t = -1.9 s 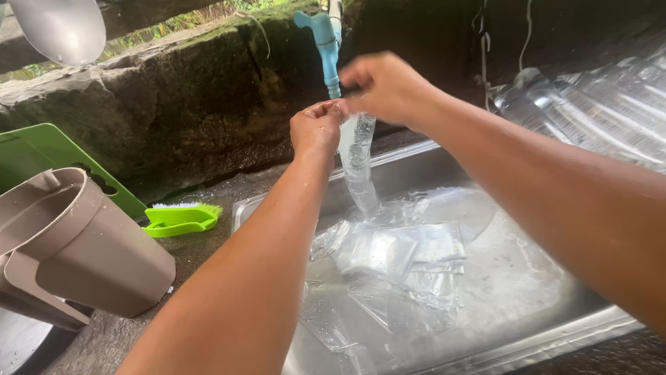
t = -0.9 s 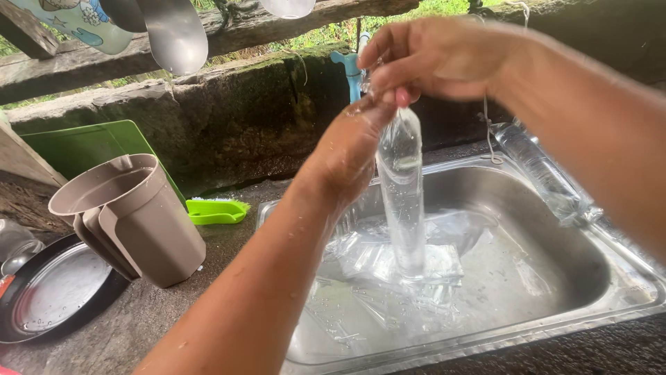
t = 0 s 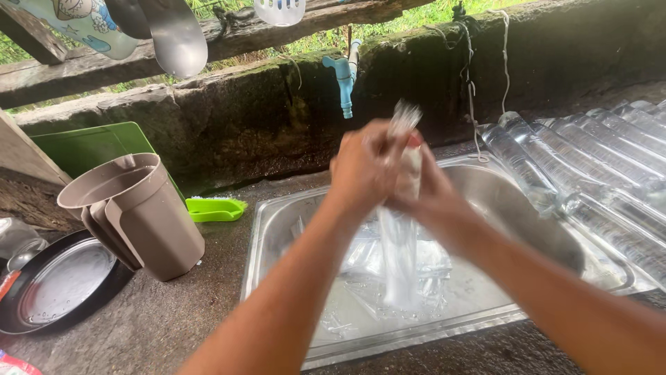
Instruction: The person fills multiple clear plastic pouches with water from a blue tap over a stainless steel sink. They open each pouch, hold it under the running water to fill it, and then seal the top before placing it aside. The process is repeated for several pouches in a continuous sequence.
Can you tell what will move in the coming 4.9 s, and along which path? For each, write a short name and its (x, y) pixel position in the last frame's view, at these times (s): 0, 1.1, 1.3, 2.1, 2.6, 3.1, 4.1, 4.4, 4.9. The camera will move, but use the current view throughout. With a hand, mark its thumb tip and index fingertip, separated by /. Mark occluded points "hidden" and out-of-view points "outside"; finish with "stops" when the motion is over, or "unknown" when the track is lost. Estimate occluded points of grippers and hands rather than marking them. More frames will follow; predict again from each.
clear plastic pouch: (400, 224) (386, 257) (385, 267) (390, 252) (399, 247) (388, 245) (381, 241) stops
left hand: (406, 137)/(412, 141) (402, 205)/(399, 199) (389, 213)/(394, 210) (385, 198)/(377, 195) (391, 188)/(388, 196) (387, 197)/(381, 200) (381, 194)/(373, 192) (384, 198)/(379, 197) (379, 201)/(373, 200)
right hand: (382, 201)/(400, 149) (430, 181)/(419, 185) (405, 195)/(399, 199) (401, 210)/(379, 205) (407, 195)/(400, 191) (400, 194)/(393, 179) (385, 190)/(378, 193) (389, 195)/(385, 197) (386, 200)/(383, 198)

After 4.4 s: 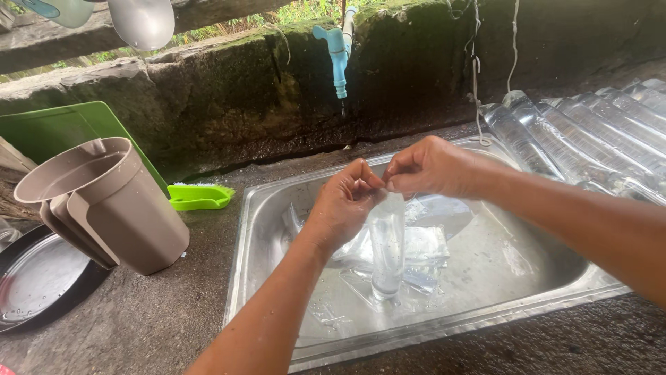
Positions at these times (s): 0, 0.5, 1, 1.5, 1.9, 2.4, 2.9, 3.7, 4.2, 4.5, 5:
clear plastic pouch: (387, 245) (385, 246) (380, 244) (379, 244) (391, 255) (477, 106) outside outside outside hidden hidden
left hand: (386, 192)/(381, 191) (381, 195)/(374, 194) (388, 189)/(376, 191) (390, 183)/(380, 187) (401, 187)/(389, 191) (508, 82)/(466, 96) outside outside (656, 310)/(626, 287) (529, 314)/(513, 290) (345, 309)/(344, 296)
right hand: (392, 189)/(387, 189) (389, 195)/(385, 191) (392, 179)/(399, 181) (394, 174)/(387, 180) (397, 157)/(397, 168) (527, 162)/(550, 74) outside outside outside (493, 279)/(480, 273) (419, 322)/(412, 320)

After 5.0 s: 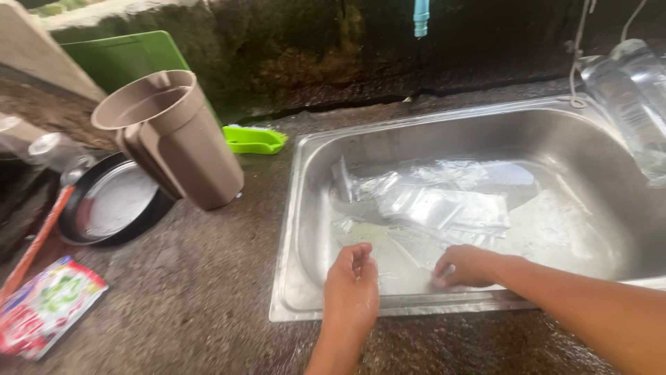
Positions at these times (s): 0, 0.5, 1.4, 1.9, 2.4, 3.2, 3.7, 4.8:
clear plastic pouch: hidden (438, 238) (635, 259) (443, 161) (434, 158) (407, 103) (412, 89) (416, 102)
left hand: (370, 259)/(369, 247) (360, 232)/(364, 233) (375, 156)/(370, 154) (392, 155)/(435, 167) (415, 120)/(401, 139) (389, 44)/(379, 55) unknown
right hand: (443, 284)/(436, 280) (411, 224)/(410, 217) (571, 203)/(550, 185) (477, 138)/(491, 117) (468, 113)/(489, 112) (408, 45)/(411, 46) (426, 22)/(413, 23) (411, 33)/(414, 31)

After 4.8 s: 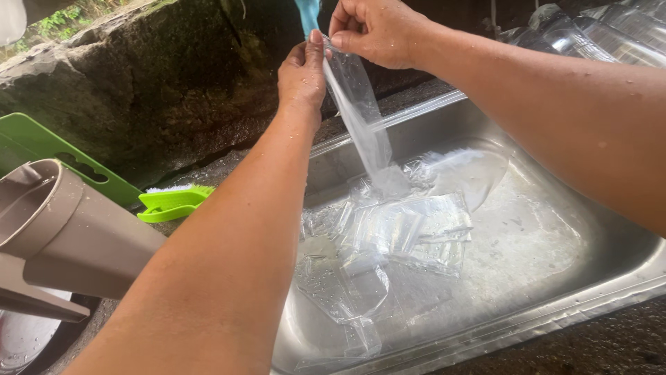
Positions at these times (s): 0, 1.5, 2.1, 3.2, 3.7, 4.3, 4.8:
clear plastic pouch: (361, 120) (360, 120) (361, 120) (366, 122) (364, 121) (363, 135) (363, 136)
left hand: (317, 31)/(322, 45) (329, 41)/(331, 44) (329, 46)/(327, 43) (331, 50)/(327, 44) (331, 53)/(326, 47) (323, 34)/(318, 42) (303, 32)/(308, 31)
right hand: (332, 46)/(336, 42) (356, 44)/(354, 34) (353, 38)/(355, 32) (355, 34)/(351, 33) (357, 33)/(350, 26) (262, 26)/outside (257, 37)/outside

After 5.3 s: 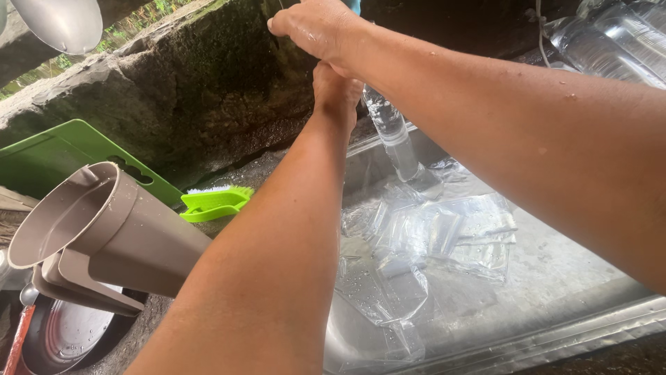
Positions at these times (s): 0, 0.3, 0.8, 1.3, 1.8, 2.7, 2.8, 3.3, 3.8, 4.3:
clear plastic pouch: (392, 131) (378, 128) (409, 154) (419, 201) (484, 238) (471, 278) (484, 299) (477, 283) (467, 259) (459, 251)
blue tap handle: (317, 8) outside outside stops
left hand: (355, 50)/(356, 52) (354, 63)/(349, 68) (388, 74)/(386, 68) (410, 89)/(370, 54) (474, 58)/(517, 71) (489, 144)/(505, 133) (480, 173)/(500, 155) (433, 188)/(430, 173) (460, 181)/(429, 157) (457, 201)/(461, 195)
right hand: (271, 30)/(282, 5) (303, 17)/(300, 11) (396, 81)/(379, 71) (426, 68)/(419, 44) (572, 92)/(395, 53) (444, 252)/(463, 129) (449, 270)/(456, 146) (466, 228)/(458, 190) (433, 155)/(429, 161) (487, 152)/(475, 157)

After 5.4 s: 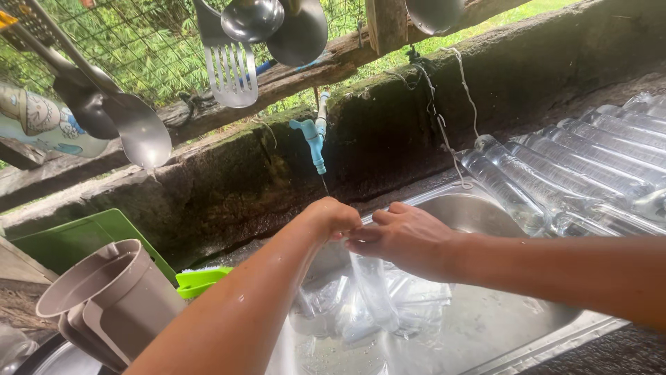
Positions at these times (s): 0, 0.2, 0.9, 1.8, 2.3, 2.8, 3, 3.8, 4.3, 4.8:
clear plastic pouch: (373, 286) (377, 288) (389, 294) (385, 289) (377, 286) (375, 288) (377, 286) (379, 295) (377, 293) (392, 295)
left hand: (359, 232)/(353, 234) (370, 232)/(365, 239) (366, 254)/(366, 258) (368, 250)/(363, 251) (347, 242)/(342, 241) (360, 249)/(359, 248) (359, 248)/(358, 245) (368, 258)/(358, 259) (360, 248)/(356, 256) (380, 250)/(374, 256)
right hand: (377, 250)/(349, 249) (366, 247)/(354, 250) (379, 253)/(376, 252) (368, 246)/(372, 241) (357, 249)/(351, 240) (366, 247)/(360, 249) (364, 243)/(360, 245) (369, 248)/(373, 255) (359, 246)/(356, 251) (373, 229)/(373, 240)

